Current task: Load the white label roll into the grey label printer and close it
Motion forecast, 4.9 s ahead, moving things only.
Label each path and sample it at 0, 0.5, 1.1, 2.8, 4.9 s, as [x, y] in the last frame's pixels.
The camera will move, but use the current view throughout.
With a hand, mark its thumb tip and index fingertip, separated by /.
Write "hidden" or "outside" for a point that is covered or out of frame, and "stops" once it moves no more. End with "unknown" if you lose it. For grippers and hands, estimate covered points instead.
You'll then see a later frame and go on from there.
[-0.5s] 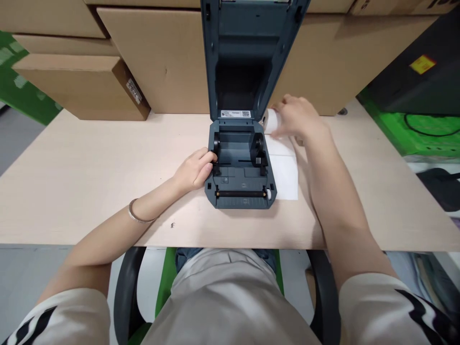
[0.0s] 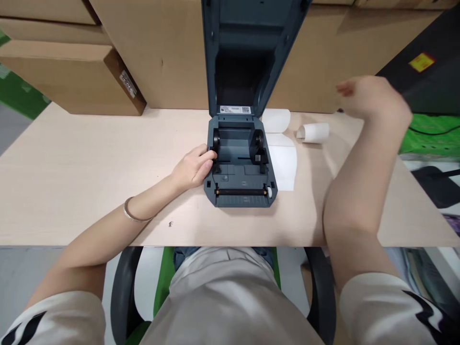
small white paper roll: [313, 133] [305, 129] [283, 117] hidden [235, 156]
left hand: [211, 162]/[216, 164] [211, 162]/[216, 164] [211, 162]/[216, 163] [210, 163]/[221, 160] [211, 165]/[223, 158]

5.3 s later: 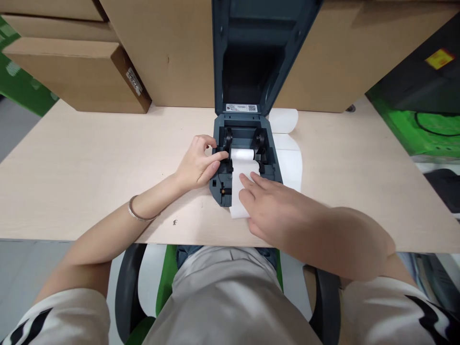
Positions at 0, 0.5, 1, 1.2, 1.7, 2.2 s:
grey label printer's hinged lid: [256, 50] [256, 50] [255, 42] [259, 39] [258, 138] [249, 157]
left hand: [216, 164]/[229, 156] [228, 225]/[246, 201] [236, 217]/[240, 215] [236, 219]/[239, 215] [227, 209]/[233, 223] [233, 208]/[246, 212]

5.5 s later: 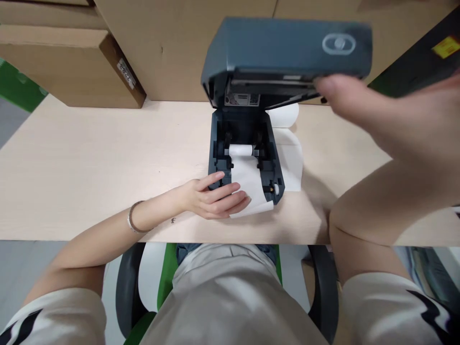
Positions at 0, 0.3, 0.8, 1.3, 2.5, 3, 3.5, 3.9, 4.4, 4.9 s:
large white label roll: [283, 115] [283, 115] [283, 115] [283, 115] [283, 115] [283, 115] [282, 116] [329, 82] [244, 131] [240, 139]
small white paper roll: [241, 150] [241, 150] [241, 150] [241, 150] [340, 104] [309, 123] stops
grey label printer's hinged lid: hidden [265, 41] [253, 42] stops
left hand: [238, 198]/[244, 205] [232, 197]/[246, 207] [233, 198]/[252, 215] [220, 223]/[237, 188] [214, 206]/[225, 167] [214, 214]/[230, 166] [212, 210]/[226, 165] stops

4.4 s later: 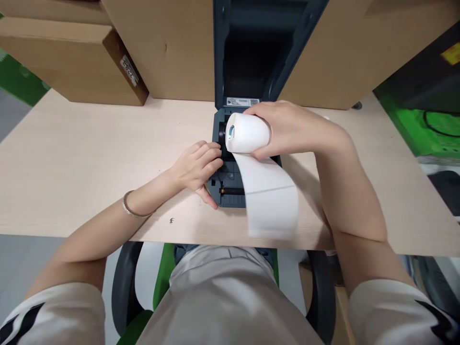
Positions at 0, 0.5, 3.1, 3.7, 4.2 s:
grey label printer's hinged lid: [259, 46] [259, 46] [255, 143] [251, 154] [251, 153]
left hand: [214, 213]/[225, 165] [214, 212]/[227, 167] [226, 203]/[236, 201] [228, 198]/[244, 198] [227, 198]/[244, 199]
right hand: [255, 154]/[241, 129] [244, 152]/[237, 134] [259, 142]/[241, 87] [254, 155]/[237, 95] [256, 161]/[235, 95]

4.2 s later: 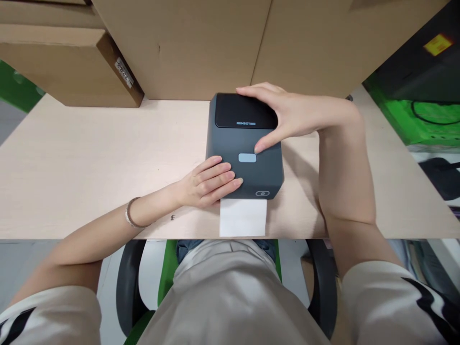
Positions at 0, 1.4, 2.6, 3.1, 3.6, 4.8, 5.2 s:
grey label printer's hinged lid: [246, 147] [245, 144] hidden [265, 22] [252, 30] [253, 18] [253, 18]
left hand: [225, 193]/[242, 192] [240, 203]/[258, 157] unknown
right hand: [252, 154]/[228, 92] [259, 202]/[232, 126] unknown

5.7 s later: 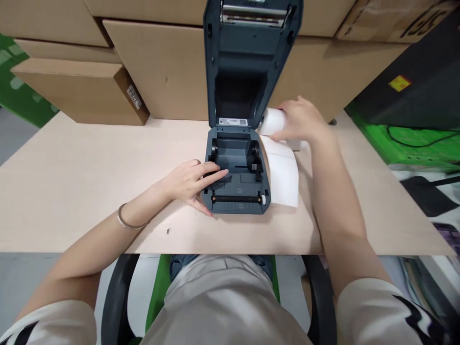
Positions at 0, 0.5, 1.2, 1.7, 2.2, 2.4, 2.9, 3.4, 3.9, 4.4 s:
large white label roll: [273, 122] [270, 126] [266, 133] stops
small white paper roll: [295, 145] [295, 145] [296, 142] [239, 158] [226, 156] [225, 158] [233, 163] [232, 163] [230, 163] hidden

